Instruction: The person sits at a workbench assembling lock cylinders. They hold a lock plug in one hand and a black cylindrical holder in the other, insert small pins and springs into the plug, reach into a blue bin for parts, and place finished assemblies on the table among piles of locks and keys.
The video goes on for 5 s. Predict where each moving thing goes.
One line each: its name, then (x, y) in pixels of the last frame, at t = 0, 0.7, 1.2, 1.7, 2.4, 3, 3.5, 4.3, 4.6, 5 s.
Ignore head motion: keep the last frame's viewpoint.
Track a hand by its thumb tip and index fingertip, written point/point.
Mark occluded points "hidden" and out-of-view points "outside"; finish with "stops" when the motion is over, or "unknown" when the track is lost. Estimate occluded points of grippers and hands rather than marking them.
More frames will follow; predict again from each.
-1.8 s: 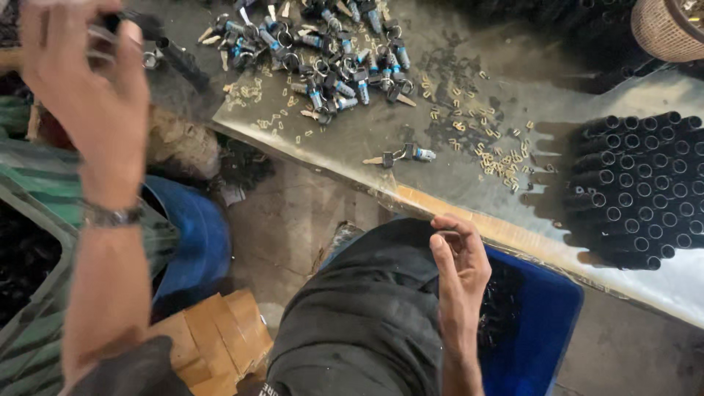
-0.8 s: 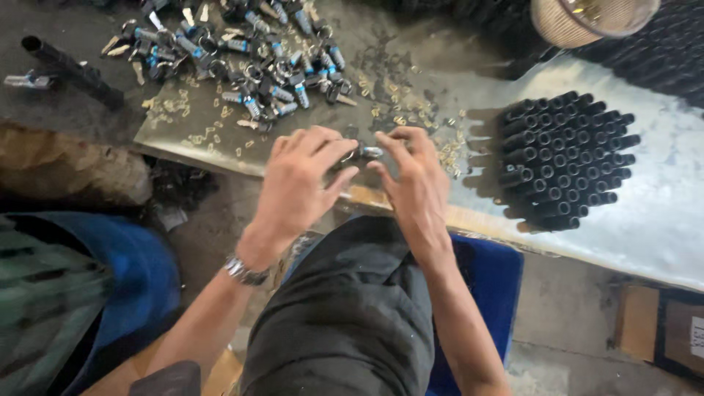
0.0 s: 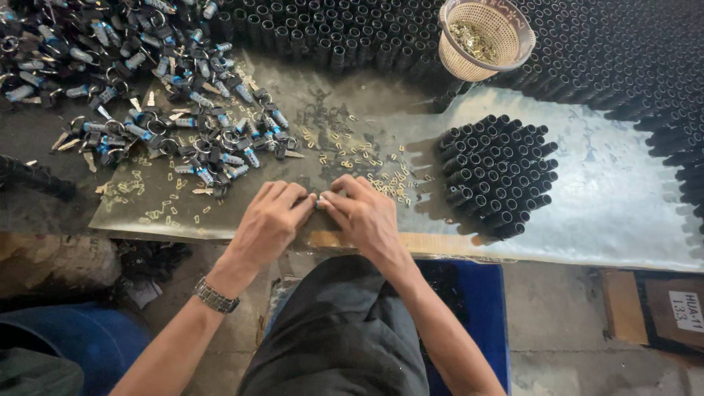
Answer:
silver and blue lock plug with keys: (317, 201) (306, 198) (304, 207) (299, 206) (318, 249) (381, 271) (370, 273) (362, 302) (370, 313) hidden
black cylindrical lock holder: hidden hidden (494, 221) (477, 208) (450, 264) (427, 301) (419, 289) (398, 303) (390, 311) (382, 325)
left hand: (309, 210)/(311, 201) (298, 206)/(301, 190) (306, 216)/(302, 189) (307, 211)/(297, 200) (312, 255)/(318, 270) (371, 274)/(365, 300) (368, 278)/(373, 305) (357, 303)/(358, 331) (360, 316)/(351, 325) (365, 339)/(367, 329)
right hand: (321, 206)/(322, 196) (402, 159)/(411, 134) (472, 220)/(491, 211) (456, 199)/(475, 190) (450, 264)/(448, 239) (447, 289)/(438, 291) (431, 272)/(427, 281) (415, 272)/(404, 288) (402, 281)/(394, 299) (385, 297)/(387, 315)

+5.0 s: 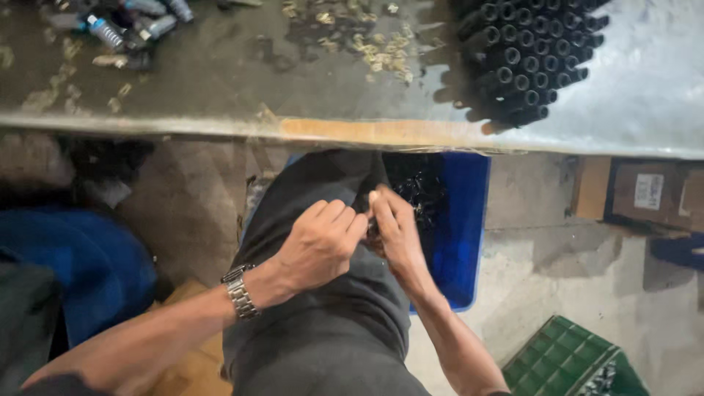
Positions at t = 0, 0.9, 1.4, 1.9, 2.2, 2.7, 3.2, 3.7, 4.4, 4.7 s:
silver and blue lock plug with keys: (152, 32) (161, 45) (359, 199) (364, 210) (365, 201) (361, 208) (354, 214) (362, 226) (345, 211) (333, 191)
black cylindrical lock holder: hidden hidden hidden hidden hidden hidden hidden hidden (538, 117) (508, 188)
left hand: (353, 240)/(356, 231) (170, 62)/(153, 50) (306, 80)/(329, 47) (323, 127)/(310, 64) (296, 153)/(301, 124) (329, 201)/(332, 184) (342, 208)/(341, 201) (352, 227)/(357, 202) (341, 211)/(344, 209) (320, 193)/(343, 186)
right hand: (376, 196)/(377, 215) (387, 204)/(386, 195) (348, 197)/(338, 214) (366, 218)/(352, 207) (369, 208)/(362, 195) (362, 214)/(361, 212) (358, 224)/(355, 222) (363, 238)/(365, 232) (523, 115)/(547, 123) (513, 195)/(517, 185)

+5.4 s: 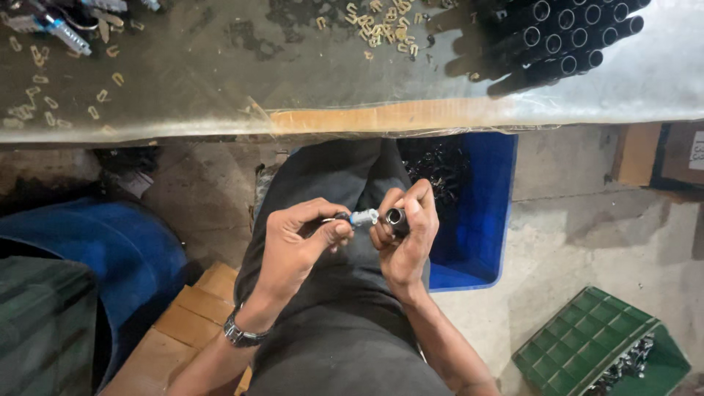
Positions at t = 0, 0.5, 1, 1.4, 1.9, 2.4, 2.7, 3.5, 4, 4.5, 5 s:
black cylindrical lock holder: (397, 219) (390, 225) (374, 233) hidden hidden hidden hidden hidden hidden hidden hidden
silver and blue lock plug with keys: outside outside outside outside outside (365, 207) (400, 215) (365, 218) (349, 245) (328, 249) (327, 256)
left hand: (347, 224)/(350, 221) (348, 231)/(350, 222) (362, 242)/(368, 227) (197, 120)/(195, 104) (163, 3)/outside (358, 103)/(329, 21) (309, 150)/(295, 93) (341, 218)/(342, 211) (329, 245)/(327, 239) (310, 250)/(306, 248) (319, 263)/(324, 248)
right hand: (414, 199)/(407, 209) (401, 200)/(399, 215) (375, 197)/(375, 215) (471, 195)/(477, 193) (355, 223)/(375, 198) (347, 198)/(336, 200) (385, 217)/(371, 212) (373, 224)/(359, 207) (358, 254)/(354, 245) (338, 252)/(339, 244) (335, 260)/(340, 246)

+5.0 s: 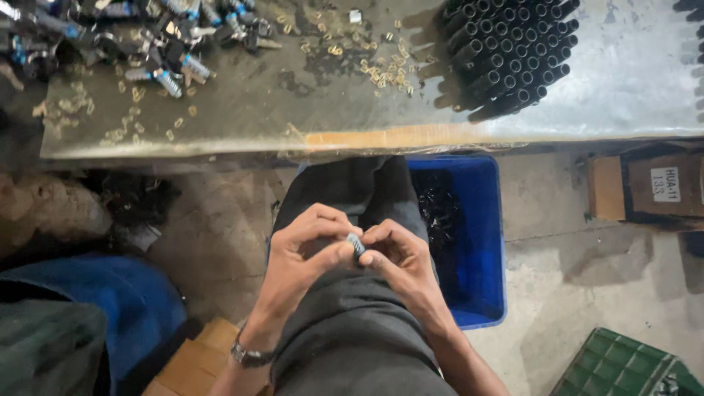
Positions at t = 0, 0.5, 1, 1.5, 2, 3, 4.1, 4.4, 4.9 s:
silver and blue lock plug with keys: (355, 244) (341, 206) (364, 167) (378, 193) (395, 197) hidden hidden hidden hidden
black cylindrical lock holder: hidden (507, 98) (473, 140) (413, 198) (413, 208) hidden hidden hidden hidden
silver and blue lock plug with keys: hidden hidden hidden hidden hidden (197, 71) (394, 182) (417, 198) (412, 208)
left hand: (350, 246)/(354, 233) (349, 213)/(344, 200) (352, 179)/(366, 163) (368, 202)/(372, 203) (373, 212)/(380, 195) (210, 83)/(188, 39) (298, 66)/(322, 39) (299, 86)/(313, 63) (357, 154)/(350, 114)
right hand: (361, 251)/(364, 240) (478, 86)/(507, 80) (477, 142)/(489, 129) (432, 181)/(420, 188) (415, 184)/(416, 201) (463, 198)/(465, 194) (373, 192)/(357, 192) (394, 203)/(383, 177) (400, 218)/(392, 202)

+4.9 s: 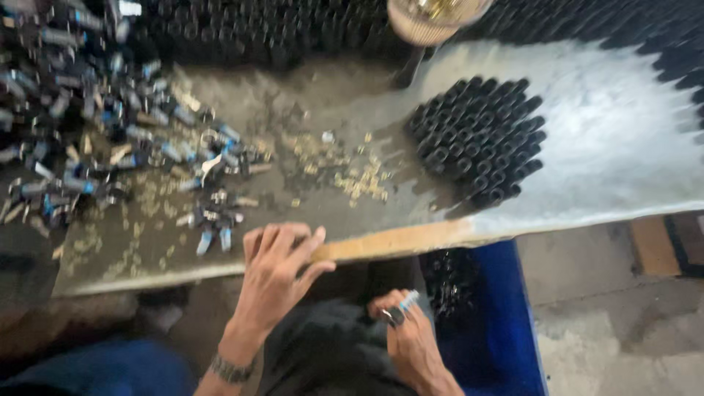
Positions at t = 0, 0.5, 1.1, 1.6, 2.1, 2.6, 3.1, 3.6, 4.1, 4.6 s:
silver and blue lock plug with keys: (400, 308) (400, 294) (377, 295) (362, 284) (364, 286) (383, 281) (384, 282) (369, 282) (365, 283) (363, 283)
left hand: (331, 267)/(321, 232) (347, 286)/(344, 277) (343, 283)/(342, 272) (337, 269)/(339, 262) (351, 270)/(355, 272) (351, 273)/(356, 283) (352, 263)/(353, 259) (341, 276)/(342, 276) (340, 276)/(341, 266) (336, 273)/(334, 267)
right hand: (389, 318)/(378, 303) (387, 297)/(377, 296) (383, 309)/(372, 307) (372, 296)/(359, 288) (369, 300)/(366, 294) (389, 290)/(377, 284) (390, 292)/(378, 284) (375, 294)/(366, 285) (371, 297)/(365, 290) (370, 298)/(364, 292)

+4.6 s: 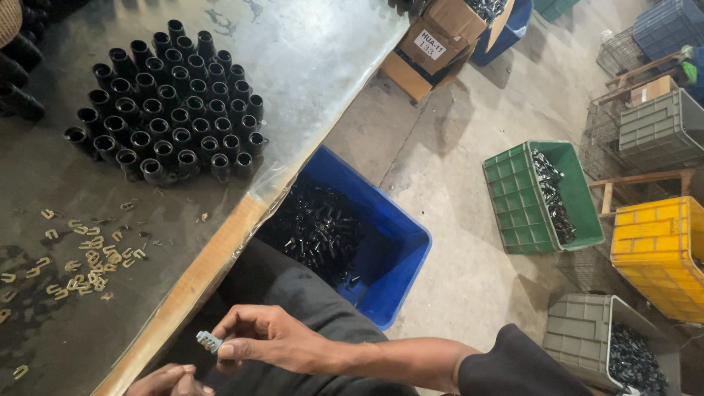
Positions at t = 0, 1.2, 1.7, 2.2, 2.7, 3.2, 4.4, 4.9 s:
silver and blue lock plug with keys: (210, 342) (220, 349) (222, 365) (200, 385) (194, 374) (209, 393) hidden hidden
black cylindrical lock holder: hidden hidden hidden hidden (251, 208) (213, 319) (331, 292) hidden
left hand: (188, 349)/(182, 344) (189, 372)/(175, 370) (212, 377)/(198, 358) (220, 377)/(199, 370) (183, 392)/(196, 356) outside outside outside
right hand: (227, 348)/(220, 346) (228, 354)/(225, 353) (238, 365)/(232, 357) (254, 173)/(263, 159) (238, 223)/(264, 195) (218, 301)/(213, 304) (316, 278)/(323, 280) (211, 380)/(204, 361)

